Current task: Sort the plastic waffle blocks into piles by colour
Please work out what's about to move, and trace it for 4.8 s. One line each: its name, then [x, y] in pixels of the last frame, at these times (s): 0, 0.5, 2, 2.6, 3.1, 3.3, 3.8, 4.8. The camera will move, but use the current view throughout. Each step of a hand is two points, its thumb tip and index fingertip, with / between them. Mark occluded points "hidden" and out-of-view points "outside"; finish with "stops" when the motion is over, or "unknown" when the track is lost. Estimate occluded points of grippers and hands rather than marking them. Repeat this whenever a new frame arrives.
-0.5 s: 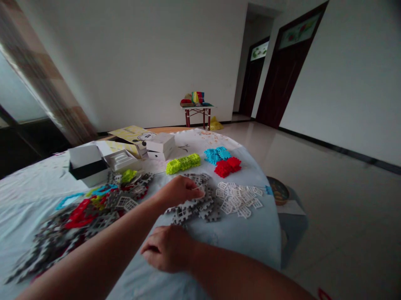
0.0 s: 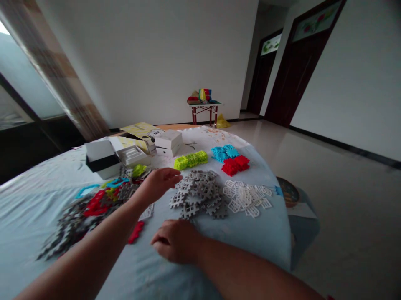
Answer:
white window piece: [147, 212] [147, 212] [147, 212] [148, 207] [157, 195] [176, 198] hidden hidden

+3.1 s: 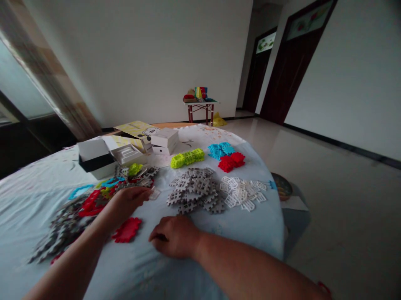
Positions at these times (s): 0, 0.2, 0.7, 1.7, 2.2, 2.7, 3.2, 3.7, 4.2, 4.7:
red waffle block: [127, 230] [127, 230] [127, 230] [127, 230] [127, 230] [127, 230] [127, 230] [127, 230] [129, 228] [146, 204]
white window piece: [154, 193] [173, 195] hidden hidden hidden hidden hidden hidden hidden hidden
white window piece: hidden hidden [132, 194] [138, 197] [140, 198] [143, 197] hidden hidden hidden hidden
left hand: [152, 193]/[152, 195] [179, 187]/[176, 193] [194, 171]/[194, 170] [137, 200]/[136, 200] [136, 200]/[135, 199] [147, 195]/[141, 197] [218, 168]/[213, 168] [140, 207]/[140, 202] [133, 234]/[137, 228] [146, 193]/[146, 196]

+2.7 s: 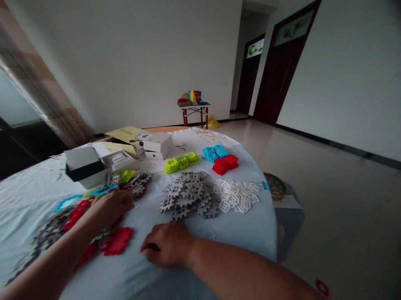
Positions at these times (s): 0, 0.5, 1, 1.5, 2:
red waffle block: [118, 241] [118, 241] [118, 241] [118, 240] [137, 212]
left hand: [138, 203]/[132, 205] [209, 172]/[205, 172] [130, 217]/[131, 211] [122, 245]/[127, 239] [137, 201]/[138, 204]

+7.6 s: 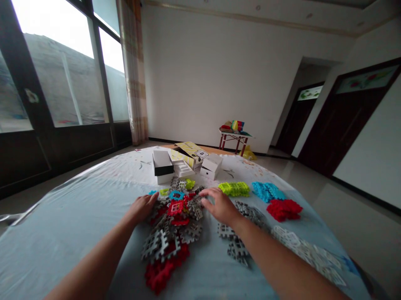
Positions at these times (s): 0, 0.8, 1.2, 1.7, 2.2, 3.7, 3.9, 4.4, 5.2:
pile of mixed waffle blocks: [174, 223] [173, 227] [169, 230] [171, 230] [168, 230] [170, 225] stops
lime green waffle block: hidden hidden hidden [195, 200] [188, 203] [243, 182] [242, 185] hidden hidden
lime green open waffle block: hidden hidden hidden [174, 208] [174, 208] [174, 208] [174, 208] [174, 208] [180, 200]
left hand: [159, 195]/[157, 206] [147, 196]/[153, 200] [139, 195]/[149, 199] [137, 195]/[147, 199] [139, 195]/[148, 199] stops
right hand: [203, 201]/[199, 197] [180, 190]/[184, 186] [182, 207]/[182, 202] [195, 188]/[193, 184] [188, 224]/[185, 214] [247, 179]/[249, 180] [250, 181]/[249, 180] [225, 178]/[222, 175] [183, 202]/[180, 199]

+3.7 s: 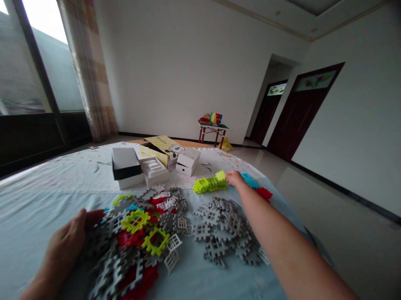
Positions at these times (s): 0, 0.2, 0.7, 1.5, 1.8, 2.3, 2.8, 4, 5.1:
lime green open waffle block: [135, 220] [135, 220] [135, 220] [143, 212] [154, 215] [155, 214] [160, 212] [215, 179] hidden
lime green open waffle block: [155, 241] [155, 241] [155, 241] [155, 241] [155, 241] [155, 241] [155, 241] [155, 241] [147, 248]
right hand: [224, 174]/[226, 174] [227, 175]/[226, 174] [201, 176]/[198, 172] [148, 213]/[145, 209] [160, 210]/[158, 204] [151, 229]/[157, 206] [170, 207]/[171, 195] [212, 179]/[217, 173] [156, 268]/[157, 249]

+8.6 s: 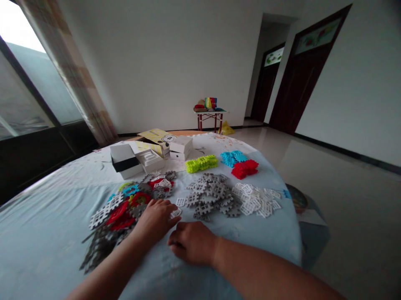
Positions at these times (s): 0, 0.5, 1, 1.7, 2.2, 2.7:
white window piece: [176, 213] [182, 197] hidden hidden hidden hidden
white window piece: [167, 223] [167, 223] [168, 223] [169, 224] [166, 209] [241, 189]
left hand: [179, 217]/[178, 214] [184, 195]/[180, 203] [238, 176]/[234, 181] [169, 229]/[170, 224] [167, 213]/[166, 214] [237, 185]/[235, 195]

